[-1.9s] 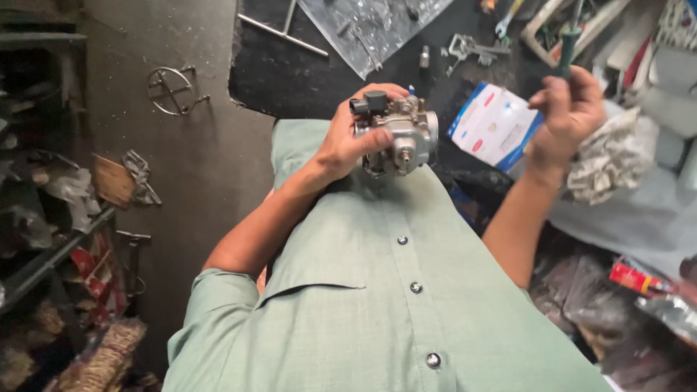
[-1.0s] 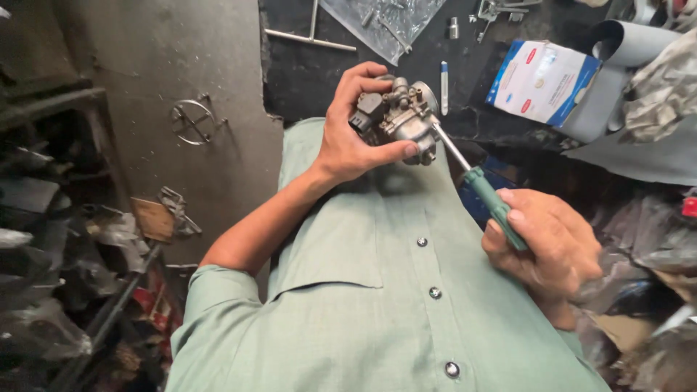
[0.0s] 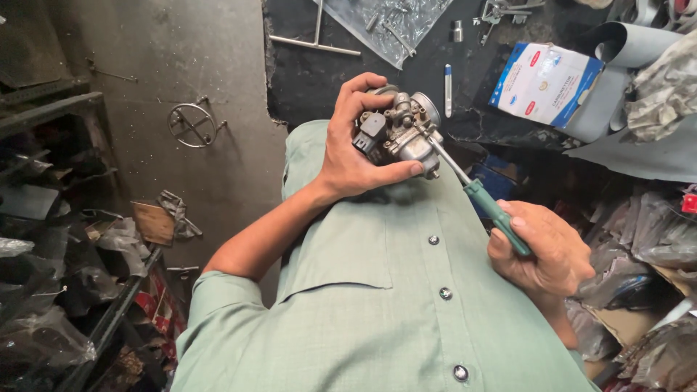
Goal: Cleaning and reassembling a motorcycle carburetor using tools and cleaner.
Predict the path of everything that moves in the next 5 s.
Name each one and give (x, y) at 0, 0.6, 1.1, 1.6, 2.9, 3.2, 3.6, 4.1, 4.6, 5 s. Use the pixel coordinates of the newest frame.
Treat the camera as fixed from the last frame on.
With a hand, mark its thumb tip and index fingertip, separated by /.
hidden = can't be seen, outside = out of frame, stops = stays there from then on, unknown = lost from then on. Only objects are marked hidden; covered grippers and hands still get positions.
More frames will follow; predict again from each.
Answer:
right hand: (491, 226)/(519, 214) (480, 213)/(511, 191) (491, 200)/(509, 186) (479, 202)/(504, 199) (483, 189)/(499, 181) (483, 190)/(498, 185) (475, 194)/(504, 178) (478, 193)/(503, 173) (481, 191)/(496, 182) (481, 191)/(500, 188)

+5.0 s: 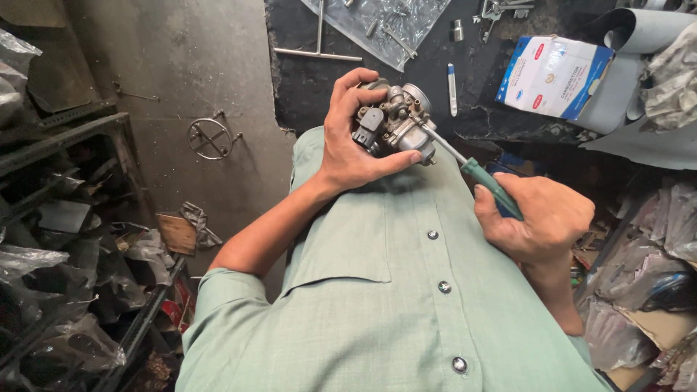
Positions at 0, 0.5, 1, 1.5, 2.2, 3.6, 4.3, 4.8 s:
metal carburetor: (395, 120) (396, 120) (399, 120) (399, 121) (399, 121) (403, 125) (381, 106) (397, 121)
green-handled screwdriver: (474, 169) (475, 167) (477, 167) (478, 167) (477, 167) (474, 170) (501, 164) (485, 163)
left hand: (414, 156)/(384, 97) (415, 156)/(385, 98) (416, 156)/(386, 99) (417, 156)/(387, 99) (418, 156)/(387, 99) (420, 159)/(391, 102) (368, 98)/(382, 84) (398, 97)/(409, 109)
right hand: (481, 182)/(500, 178) (480, 178)/(500, 179) (481, 177)/(504, 173) (480, 176)/(501, 175) (475, 174)/(493, 169) (467, 177)/(479, 158) (500, 168)/(516, 164) (493, 172)/(502, 156)

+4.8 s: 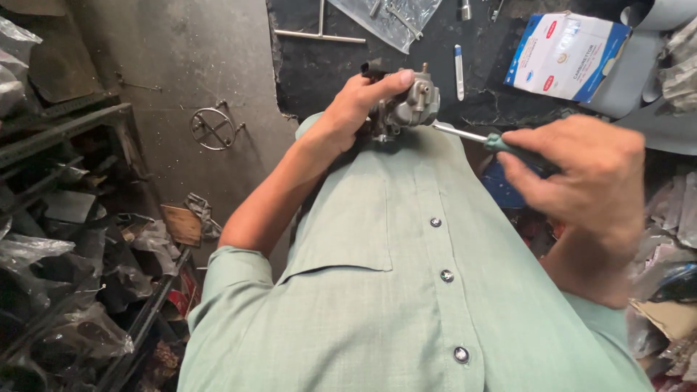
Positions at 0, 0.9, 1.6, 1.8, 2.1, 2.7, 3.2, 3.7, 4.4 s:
green-handled screwdriver: (497, 143) (473, 99) (468, 97) (471, 94) (468, 94) (451, 89) (458, 88) (452, 82) (459, 89)
left hand: (404, 77)/(416, 90) (400, 66)/(417, 88) stops
right hand: (505, 152)/(514, 134) (506, 109)/(490, 91) (496, 104)/(487, 87) (499, 101)/(487, 84) (506, 97)/(485, 86) (477, 96)/(449, 60) (488, 100)/(477, 60) (472, 83)/(450, 64) (503, 94)/(460, 68)

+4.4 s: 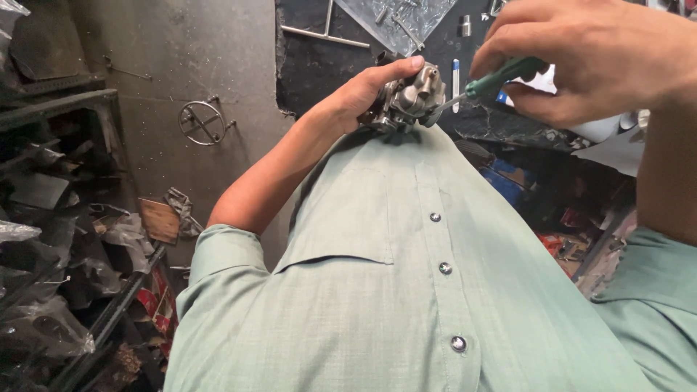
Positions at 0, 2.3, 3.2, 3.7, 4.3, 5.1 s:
metal carburetor: (411, 96) (407, 83) (406, 81) (405, 81) (403, 80) (409, 91)
green-handled screwdriver: (477, 89) hidden (471, 26) (469, 28) (467, 30) (479, 66)
left hand: (415, 62)/(432, 86) (414, 34)/(428, 77) (411, 32)/(429, 74) (413, 33)/(427, 76) (411, 31)/(430, 73) (411, 52)/(428, 81)

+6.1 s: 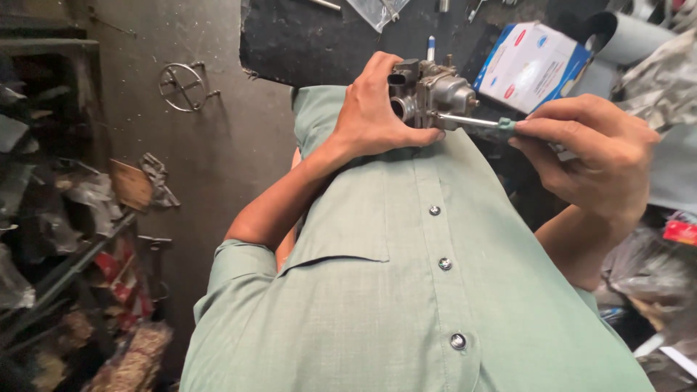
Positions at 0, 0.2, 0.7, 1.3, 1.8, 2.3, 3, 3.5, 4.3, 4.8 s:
metal carburetor: (431, 96) (433, 93) (433, 98) (435, 99) (433, 98) (433, 98) (427, 105) (420, 109) stops
green-handled screwdriver: (507, 126) (509, 120) (510, 125) (506, 137) (509, 132) (507, 130) (494, 139) (483, 154) (473, 161) (471, 156)
left hand: (435, 130)/(408, 71) (440, 129)/(407, 64) (438, 132)/(406, 69) (439, 131)/(406, 70) (439, 130)/(406, 71) (435, 130)/(407, 70) (428, 136)/(405, 72) (417, 143)/(404, 74) (412, 146)/(401, 77) (410, 142)/(398, 73)
right hand: (514, 136)/(523, 122) (520, 126)/(525, 117) (518, 134)/(523, 122) (510, 145)/(523, 134) (517, 138)/(535, 126) (514, 142)/(534, 122) (496, 156)/(518, 132) (489, 166)/(512, 159) (476, 174)/(490, 161) (474, 167)/(490, 156)

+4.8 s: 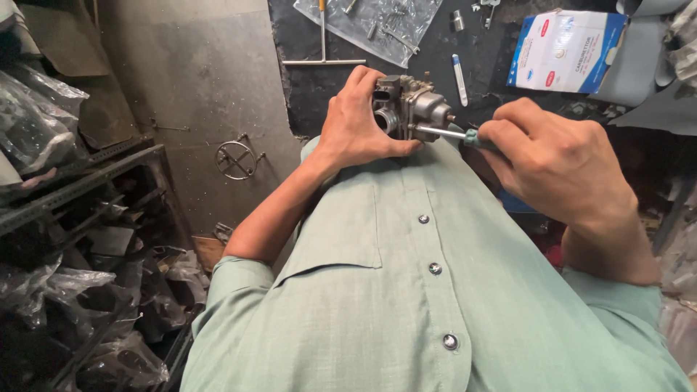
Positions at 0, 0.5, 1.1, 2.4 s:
right hand: (479, 148)/(491, 133) (485, 145)/(495, 128) (481, 137)/(499, 119) (479, 150)/(481, 128)

